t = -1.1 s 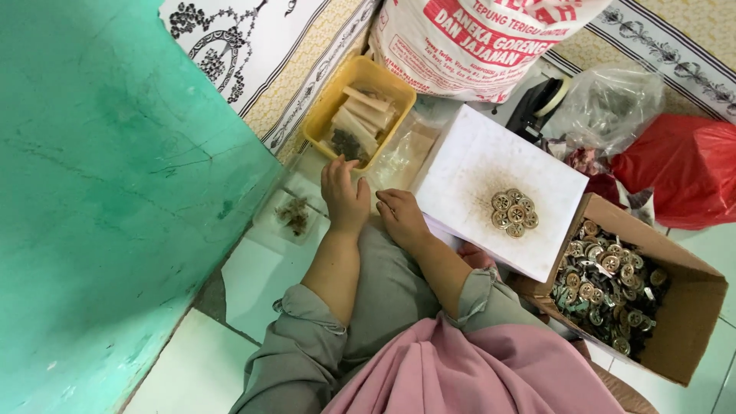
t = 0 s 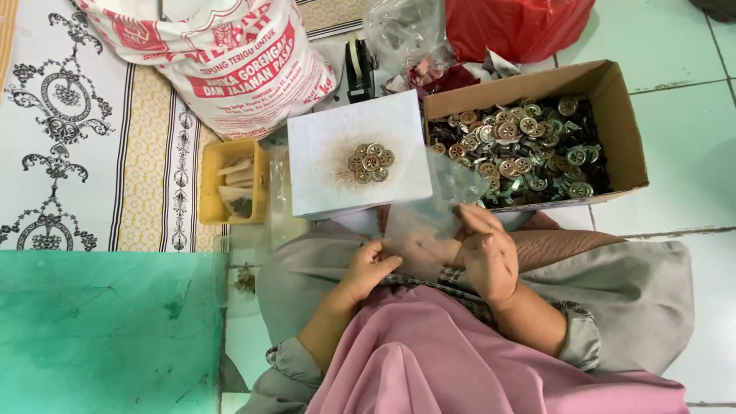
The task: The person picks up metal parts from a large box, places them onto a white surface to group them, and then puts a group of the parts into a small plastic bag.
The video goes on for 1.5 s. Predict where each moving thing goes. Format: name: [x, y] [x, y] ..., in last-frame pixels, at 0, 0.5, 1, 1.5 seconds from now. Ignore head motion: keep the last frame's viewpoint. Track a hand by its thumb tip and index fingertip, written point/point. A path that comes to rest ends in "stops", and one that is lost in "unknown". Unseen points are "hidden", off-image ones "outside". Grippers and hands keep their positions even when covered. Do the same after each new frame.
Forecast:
small clear plastic bag: [431, 214] [462, 217] [458, 216] [454, 210]
left hand: [401, 258]/[398, 247] [405, 256]/[406, 256] [397, 249]/[393, 258] [391, 249]/[388, 259]
right hand: [488, 238]/[455, 219] [534, 196]/[519, 181] [499, 203]/[519, 189] [489, 212]/[527, 182]

